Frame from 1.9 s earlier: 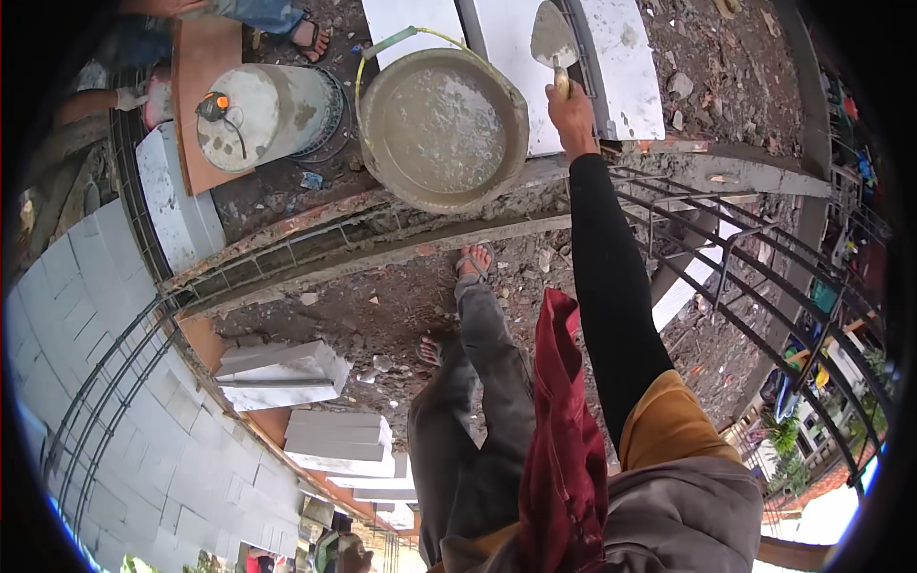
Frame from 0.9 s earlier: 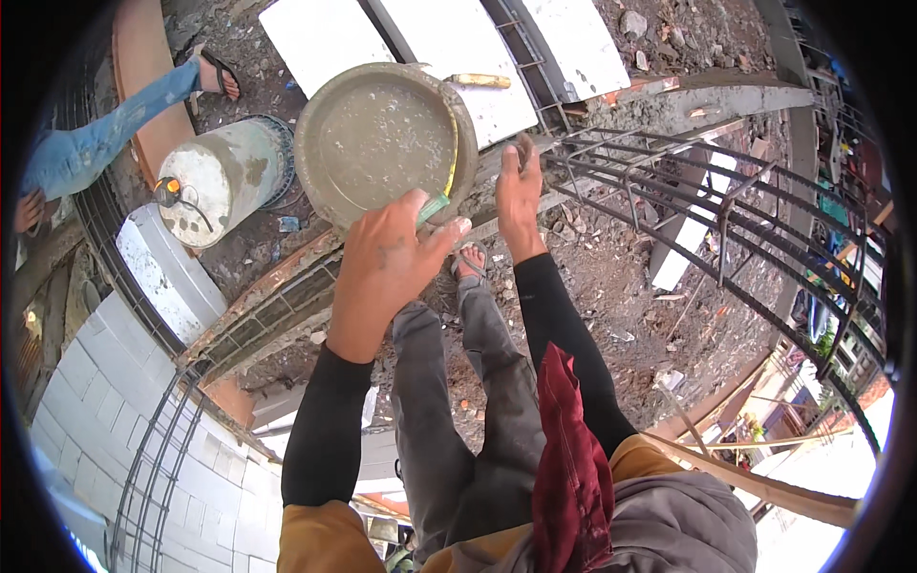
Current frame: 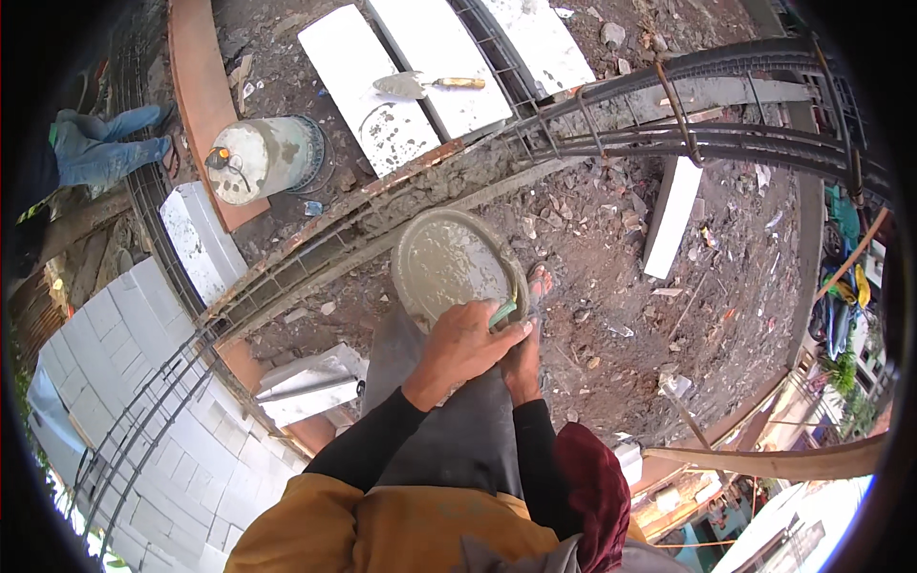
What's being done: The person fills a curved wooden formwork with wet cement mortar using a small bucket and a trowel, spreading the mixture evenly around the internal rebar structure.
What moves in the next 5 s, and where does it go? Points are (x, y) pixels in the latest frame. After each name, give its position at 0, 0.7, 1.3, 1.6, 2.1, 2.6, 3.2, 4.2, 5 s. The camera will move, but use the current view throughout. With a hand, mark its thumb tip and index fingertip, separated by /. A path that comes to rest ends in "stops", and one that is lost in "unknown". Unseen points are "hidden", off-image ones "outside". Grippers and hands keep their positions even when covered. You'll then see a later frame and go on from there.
small mortar-stained orange bucket: (457, 275) (553, 191) (545, 194) (544, 197) (547, 202) (553, 204) (507, 223) (398, 216) (340, 240)
left hand: (527, 325)/(490, 321) (607, 213)/(589, 208) (597, 191)/(582, 190) (589, 184)/(573, 182) (566, 188)/(559, 177) (578, 191)/(575, 177) (506, 203)/(501, 189) (352, 175)/(351, 180) (278, 224)/(281, 222)
right hand: (535, 318)/(511, 310) (617, 203)/(596, 201) (615, 187)/(587, 177) (612, 166)/(577, 166) (616, 204)/(602, 208) (597, 215)/(575, 204) (542, 247)/(524, 243) (460, 237)/(442, 238) (411, 239)/(408, 241)

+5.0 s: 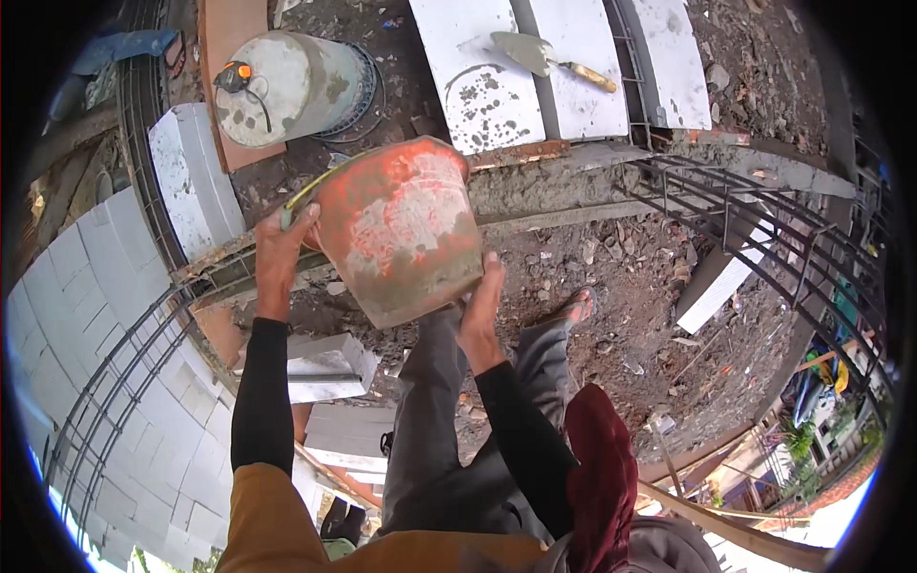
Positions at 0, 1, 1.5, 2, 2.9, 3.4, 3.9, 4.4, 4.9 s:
metal trowel with wooden handle: (547, 60) (547, 57) (552, 41) (555, 253) (597, 230) (603, 203) (564, 194) (644, 227) (628, 220)
small mortar-stained orange bucket: (398, 232) (179, 235) (302, 144) stops
left hand: (316, 195)/(319, 191) (144, 287)/(144, 285) (163, 236)/(139, 228) (449, 418)/(421, 390) (457, 414)/(443, 380) (446, 413)/(432, 381) (420, 414)/(404, 387) (456, 409)/(444, 381) (462, 407)/(454, 386)
right hand: (496, 256)/(482, 250) (574, 73)/(582, 44) (582, 69)/(585, 63) (556, 283)/(556, 292) (554, 238)/(559, 235) (555, 205)/(562, 207) (514, 194)/(508, 193) (593, 219)/(580, 220) (576, 209)/(565, 213)

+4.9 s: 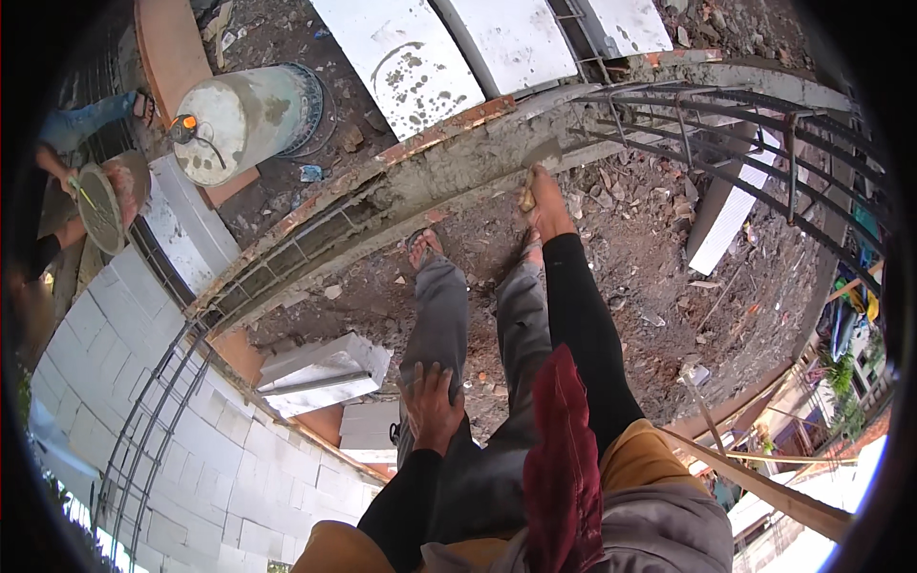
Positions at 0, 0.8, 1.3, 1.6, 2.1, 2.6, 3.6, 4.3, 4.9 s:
metal trowel with wooden handle: (539, 165) (325, 139) (295, 253) (295, 253) (402, 103) (391, 39) (434, 53) stops
left hand: (456, 393)/(444, 374) (456, 390)/(450, 383) (261, 478)/(301, 451) outside/(290, 557) (358, 479)/(356, 464) (320, 550)/(311, 519) unknown
right hand: (530, 170)/(520, 177) (453, 167)/(481, 138) (649, 328)/(659, 315) (601, 304)/(611, 287) (464, 134)/(474, 126) (432, 122)/(447, 80) (609, 444)/(632, 438) (677, 439)/(690, 433) (714, 430)/(729, 415)

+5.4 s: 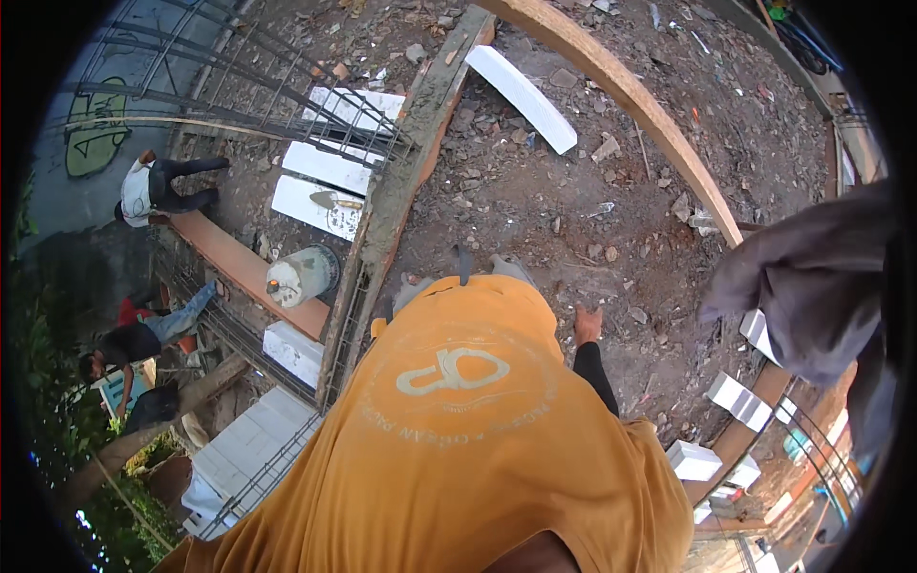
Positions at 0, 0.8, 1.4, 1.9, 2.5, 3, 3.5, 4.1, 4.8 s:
maroon and grey cloth: (810, 286) (601, 166) (537, 58) stops
left hand: (371, 202)/(367, 210) (664, 78)/(664, 72) outside (327, 277)/(299, 198) (386, 334)/(367, 301) (98, 349)/(82, 338) (481, 422)/(489, 422) (407, 385)/(403, 382) (405, 410)/(402, 407)
right hand: (561, 296)/(580, 296) (588, 329)/(603, 336) (596, 324)/(614, 328) (594, 317)/(607, 313) (581, 244)/(595, 227) (585, 267)/(594, 261) (598, 227)/(602, 223) (495, 202)/(500, 190) (520, 215)/(525, 204)

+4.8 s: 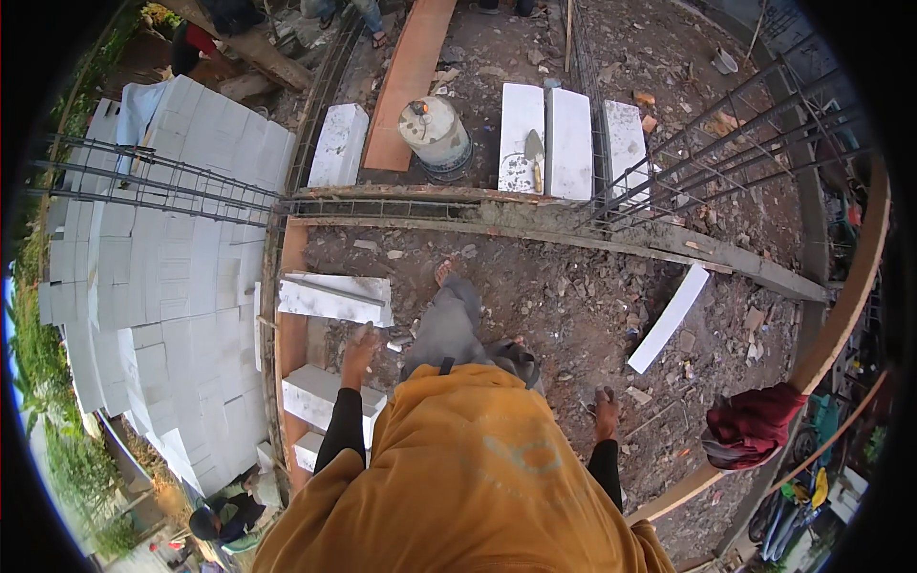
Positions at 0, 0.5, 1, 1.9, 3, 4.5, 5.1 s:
small mortar-stained orange bucket: hidden hidden (282, 33) (282, 33) (591, 248) (591, 232) (587, 229)
left hand: (374, 336)/(372, 328) (349, 321)/(350, 316) (313, 194)/(315, 197) (341, 82)/(339, 86) (619, 294)/(601, 294) (612, 247)/(608, 249) (604, 247)/(601, 248)
right hand: (599, 391)/(604, 387) (587, 418)/(591, 415) (535, 371)/(543, 371) (499, 340)/(517, 345) (600, 344)/(597, 346) (607, 273)/(608, 273) (606, 263)/(607, 263)

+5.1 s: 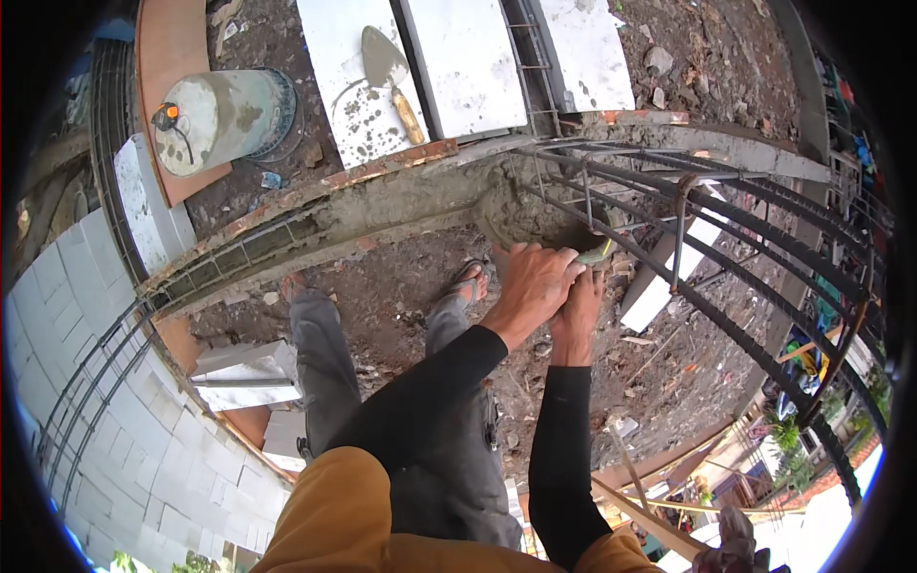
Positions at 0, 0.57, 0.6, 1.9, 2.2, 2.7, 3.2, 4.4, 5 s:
metal trowel with wooden handle: (391, 79) (391, 79) (391, 79) (391, 79) (391, 79) (391, 79) (391, 79) (406, 77) (388, 298)
small mortar-stained orange bucket: (536, 218) (458, 254) (453, 254) (331, 258) (295, 253) (274, 238) (348, 217) (161, 310) (135, 252)
left hand: (578, 267)/(572, 260) (471, 288)/(464, 276) (456, 284)/(449, 272) (264, 259)/(259, 243) (226, 220)/(226, 213) (216, 208)/(214, 201) (270, 193)/(269, 187) (122, 363)/(133, 355) (68, 294)/(78, 286)
right hand: (580, 264)/(582, 257) (485, 301)/(502, 293) (473, 299)/(491, 290) (424, 258)/(423, 256) (350, 272)/(332, 265) (322, 257)/(310, 249) (420, 250)/(410, 245) (411, 129)/(435, 120) (398, 339)/(417, 328)

